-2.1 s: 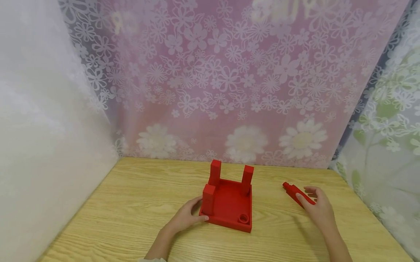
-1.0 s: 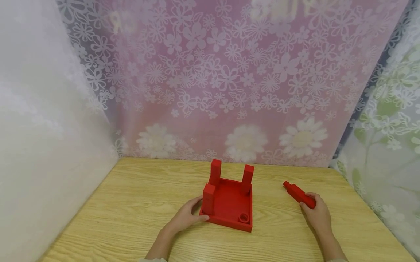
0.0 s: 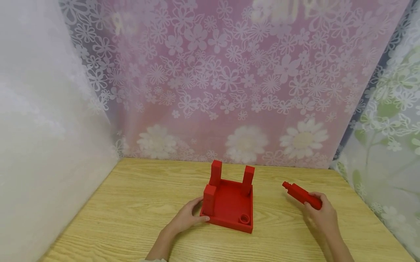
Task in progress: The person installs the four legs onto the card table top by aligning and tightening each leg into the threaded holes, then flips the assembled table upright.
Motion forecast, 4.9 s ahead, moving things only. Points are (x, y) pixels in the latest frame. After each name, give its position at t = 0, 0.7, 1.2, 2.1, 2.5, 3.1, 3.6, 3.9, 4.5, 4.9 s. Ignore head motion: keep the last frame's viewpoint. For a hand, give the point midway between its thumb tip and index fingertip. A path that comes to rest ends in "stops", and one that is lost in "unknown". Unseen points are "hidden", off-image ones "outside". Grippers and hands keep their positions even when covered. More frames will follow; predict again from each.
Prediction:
red table leg with threaded tip: (303, 196) (292, 197) (281, 201) (267, 210) (263, 210) (256, 209) (250, 208) stops
right hand: (311, 197) (300, 197) (290, 202) (275, 205) (271, 204) (261, 200) (252, 199) (250, 196) (255, 192) (249, 194)

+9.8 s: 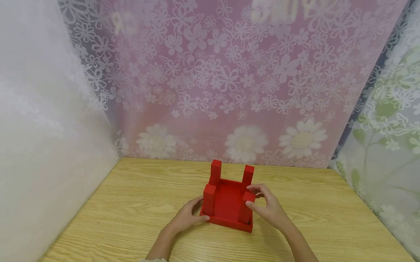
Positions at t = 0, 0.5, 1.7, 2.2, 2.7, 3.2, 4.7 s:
red table leg with threaded tip: (246, 207) (246, 208) (247, 208) (247, 208) (247, 208) (247, 207) (249, 199)
right hand: (251, 194) (251, 195) (250, 197) (250, 196) (258, 198) (253, 210) (251, 207)

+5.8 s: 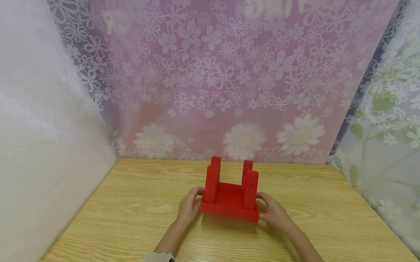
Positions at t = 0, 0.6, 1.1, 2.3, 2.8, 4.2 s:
red square table top with attached legs: (230, 202) (232, 197) (234, 194) (231, 191) (232, 188) (231, 192)
red table leg with threaded tip: (251, 190) (251, 177) (250, 166) hidden hidden hidden
left hand: (211, 194) (212, 191) (214, 194) (209, 184) (208, 180) (207, 185)
right hand: (255, 203) (260, 195) (258, 196) (260, 184) (259, 182) (261, 187)

